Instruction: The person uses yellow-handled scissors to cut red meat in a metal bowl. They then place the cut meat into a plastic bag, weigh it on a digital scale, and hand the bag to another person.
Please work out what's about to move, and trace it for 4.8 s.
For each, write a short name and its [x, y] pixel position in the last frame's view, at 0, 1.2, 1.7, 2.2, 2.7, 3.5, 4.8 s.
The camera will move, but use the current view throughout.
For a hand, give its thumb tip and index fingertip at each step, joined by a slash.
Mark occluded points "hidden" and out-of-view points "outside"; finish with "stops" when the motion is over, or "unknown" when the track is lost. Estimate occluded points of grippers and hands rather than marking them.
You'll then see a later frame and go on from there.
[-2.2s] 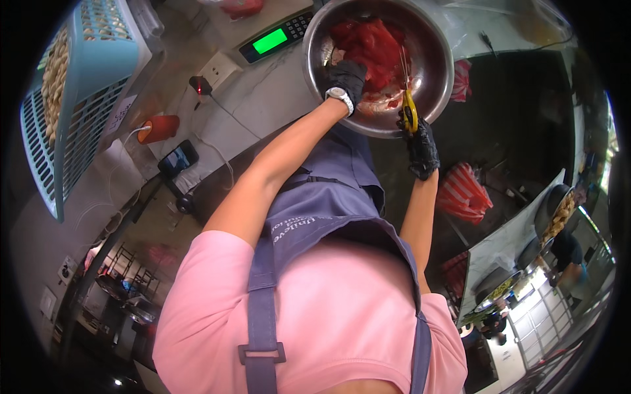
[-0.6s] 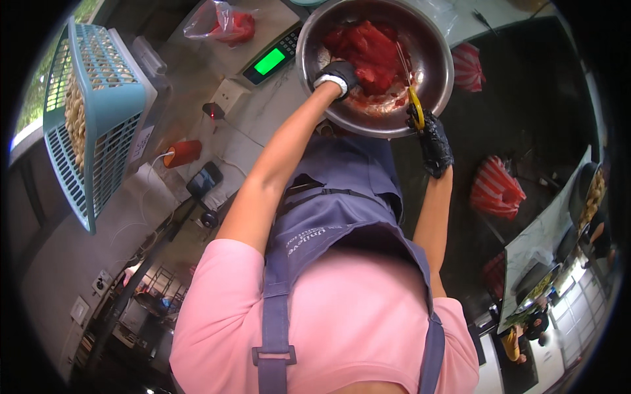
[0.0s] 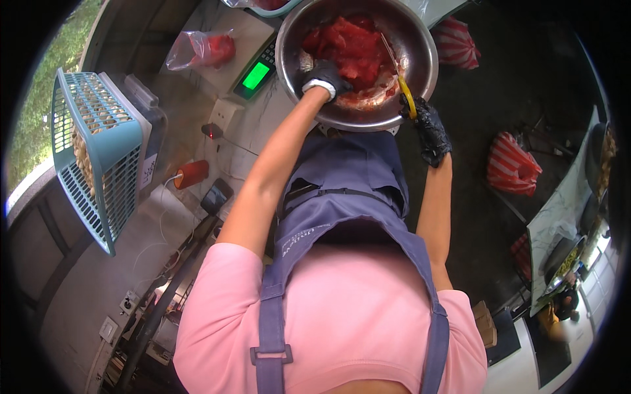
yellow-handled scissors: [402, 83] [405, 88] [392, 83] [400, 78] [395, 76] stops
small piece of red meat: hidden hidden [330, 46] [188, 34] [183, 46] hidden hidden
left hand: [348, 89]/[329, 62] [325, 54]/[324, 40] [324, 43]/[327, 32] [182, 39]/[181, 21] [178, 46]/[174, 35] [177, 51]/[168, 38] [347, 84]/[343, 72]
right hand: [412, 104]/[401, 99] [416, 110]/[405, 108] [404, 108]/[392, 103] [410, 104]/[399, 98] [406, 101]/[396, 95] [402, 94]/[391, 92] [407, 101]/[395, 94]

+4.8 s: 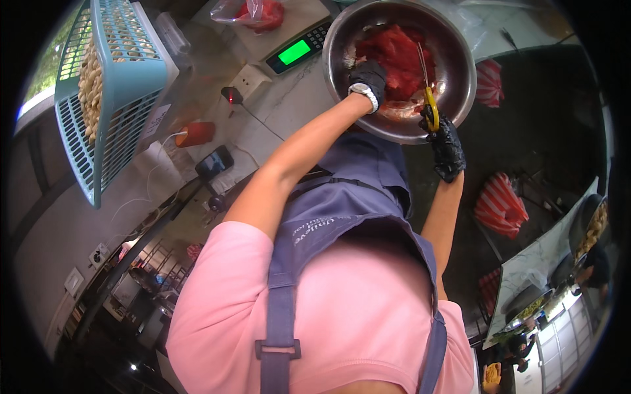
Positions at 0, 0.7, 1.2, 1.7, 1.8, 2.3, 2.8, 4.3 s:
yellow-handled scissors: [429, 93] [431, 96] [436, 104] [431, 99] [433, 101] [433, 98] [432, 95] [442, 107]
small scrap of red meat: hidden hidden hidden [370, 58] [370, 51] outside hidden hidden
left hand: [378, 86]/[377, 74] [381, 85]/[370, 71] [380, 77]/[376, 70] [371, 72]/[375, 68] [375, 63]/[381, 57] outside [218, 3]/outside [389, 71]/[389, 63]
right hand: [436, 121]/[425, 111] [437, 120]/[426, 112] [441, 128]/[430, 121] [437, 123]/[426, 116] [439, 124]/[427, 115] [437, 124]/[427, 115] [435, 122]/[427, 112] [443, 136]/[436, 123]

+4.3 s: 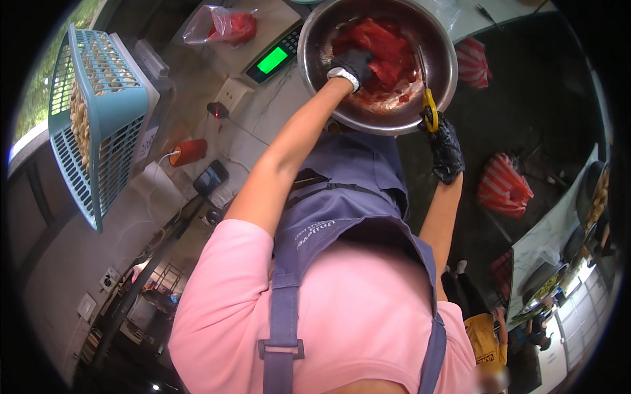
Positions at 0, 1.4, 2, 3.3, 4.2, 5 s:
yellow-handled scissors: [428, 95] [439, 99] [433, 105] [445, 138] [447, 119] [395, 94]
large slab of red meat: [380, 46] [364, 27] [343, 49] [331, 52] [386, 39] [388, 45]
left hand: [371, 66]/[370, 58] [354, 28]/[358, 15] [331, 55]/[331, 39] [374, 53]/[372, 51] [392, 14]/[394, 8] [352, 37]/[352, 35]
right hand: [432, 124]/[424, 112] [440, 123]/[432, 117] [435, 129]/[424, 122] [444, 163]/[436, 154] [451, 135]/[438, 127] [404, 115]/[386, 110]

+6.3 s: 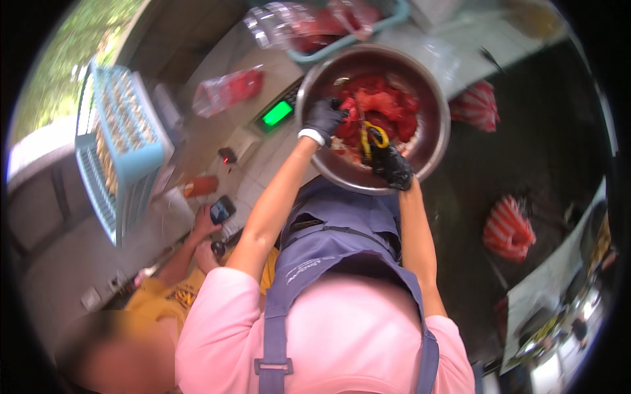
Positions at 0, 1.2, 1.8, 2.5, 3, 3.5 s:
clear plastic bag of meat: [231, 91] [232, 87] [247, 70] [215, 92] [241, 77] [229, 89]
left hand: [346, 116]/[342, 103] [244, 147]/[262, 155] [239, 117]/[240, 115] [221, 129]/[233, 131] [253, 141]/[265, 151] [263, 144]/[273, 150]
right hand: [367, 162]/[359, 146] [205, 104]/[215, 86] [259, 46]/[260, 35] [215, 66]/[220, 58] [242, 55]/[247, 50] [225, 68]/[230, 60]

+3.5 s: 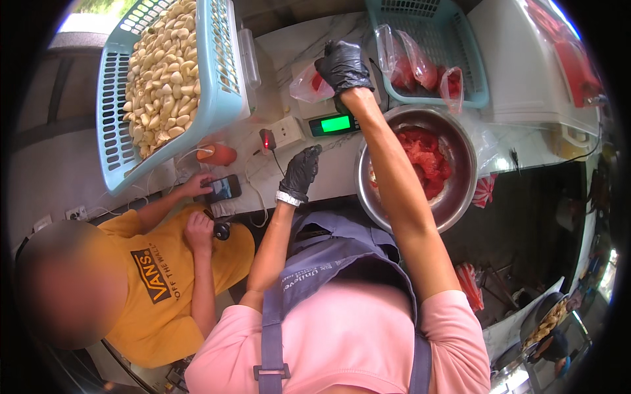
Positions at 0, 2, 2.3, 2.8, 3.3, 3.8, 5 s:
yellow-handled scissors: [407, 183] [407, 183] [408, 183] [404, 180] [422, 197] [439, 204] [418, 183]
clear plastic bag of meat: [313, 83] [323, 68] stops
left hand: [314, 151]/[320, 161] [375, 185]/[368, 176] [391, 158]/[389, 137] [392, 155]/[385, 144] [393, 151]/[384, 144] [395, 158]/[388, 145] [382, 171]/[386, 160]
right hand: [320, 60]/[326, 55] [422, 199]/[433, 190] [407, 197]/[418, 189] [404, 189]/[408, 184] [415, 208]/[424, 200] [439, 215]/[430, 205] [420, 195]/[413, 182]

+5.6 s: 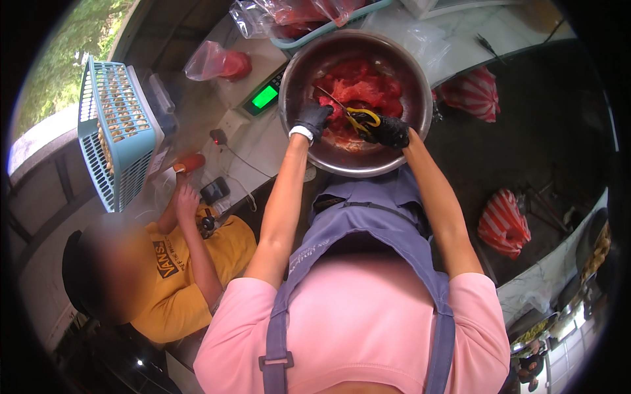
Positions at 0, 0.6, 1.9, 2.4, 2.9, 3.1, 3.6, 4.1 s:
yellow-handled scissors: [348, 111] [348, 109] [362, 93] [372, 91] [383, 107] [385, 109] stops
large slab of red meat: [358, 93] [360, 92] [373, 90] stops
left hand: [327, 120]/[327, 112] [329, 122]/[335, 114] [319, 105]/[315, 95] [330, 93]/[328, 93] [340, 87]/[337, 79] [337, 92]/[334, 85] [333, 99]/[330, 87] [339, 95]/[336, 84]
right hand: [365, 126]/[354, 116] [366, 136]/[350, 115] [355, 105]/[358, 116] [364, 104]/[366, 108] [375, 115]/[373, 121] [375, 118]/[373, 123] [374, 119]/[374, 120] [371, 124]/[377, 117]

